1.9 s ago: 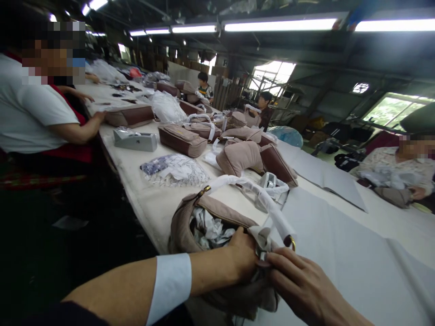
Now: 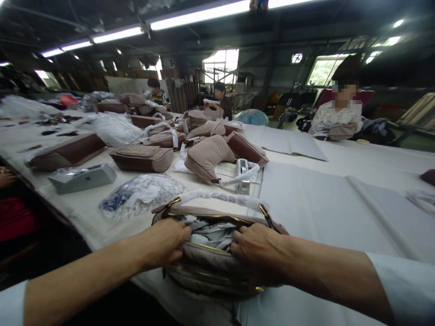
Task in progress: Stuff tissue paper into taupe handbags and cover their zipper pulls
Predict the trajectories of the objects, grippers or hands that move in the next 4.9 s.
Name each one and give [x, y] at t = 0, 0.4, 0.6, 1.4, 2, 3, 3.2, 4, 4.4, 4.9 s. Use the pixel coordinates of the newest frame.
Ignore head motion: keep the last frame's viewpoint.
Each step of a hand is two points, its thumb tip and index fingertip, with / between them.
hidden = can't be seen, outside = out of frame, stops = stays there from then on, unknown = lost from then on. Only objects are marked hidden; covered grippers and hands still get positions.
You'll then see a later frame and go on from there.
taupe handbag with white-wrapped handle: [214, 256] [219, 253] [218, 249] [214, 252] [227, 254] [230, 249] [227, 255] [227, 247] [223, 241] [230, 240]
crumpled white tissue paper: [212, 234] [222, 231] [201, 226] [205, 234] [207, 234] [207, 234] [207, 234] hidden hidden hidden
left hand: [177, 249]/[183, 241] [190, 246]/[195, 235] [255, 274]/[252, 250] [258, 254]/[261, 261] [269, 227]/[263, 234] [273, 247]/[273, 253] [258, 243]/[260, 250] [188, 216]/[190, 215] [163, 196]/[166, 199] [156, 253]/[159, 258]

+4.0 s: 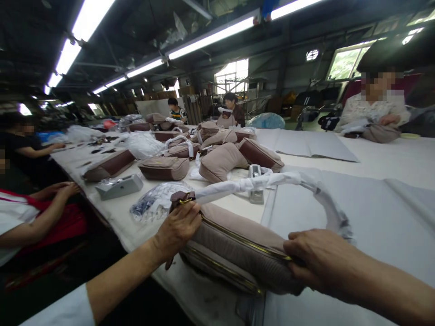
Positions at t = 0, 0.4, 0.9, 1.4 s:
taupe handbag with white-wrapped handle: [235, 252] [231, 246] [238, 246] [229, 267]
left hand: [199, 221]/[202, 222] [179, 204]/[182, 206] [173, 255]/[176, 260] [183, 254]/[184, 232]
right hand: [298, 260]/[298, 267] [288, 246]/[286, 249] [313, 277]/[288, 265] unknown

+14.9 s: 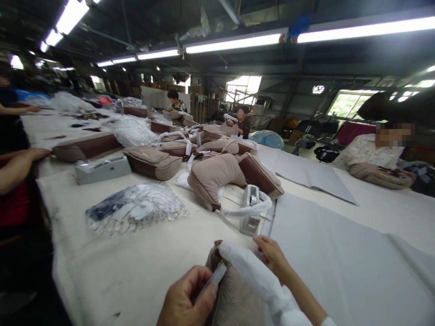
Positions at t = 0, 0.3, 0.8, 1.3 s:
taupe handbag with white-wrapped handle: [237, 297] [226, 314] [214, 325] [217, 320]
left hand: [219, 277]/[213, 288] [216, 283]/[221, 286] [211, 286]/[217, 283] [214, 286]/[220, 292]
right hand: [255, 233]/[258, 240] [244, 289]/[252, 297] [216, 276]/[231, 292] [218, 278]/[227, 289]

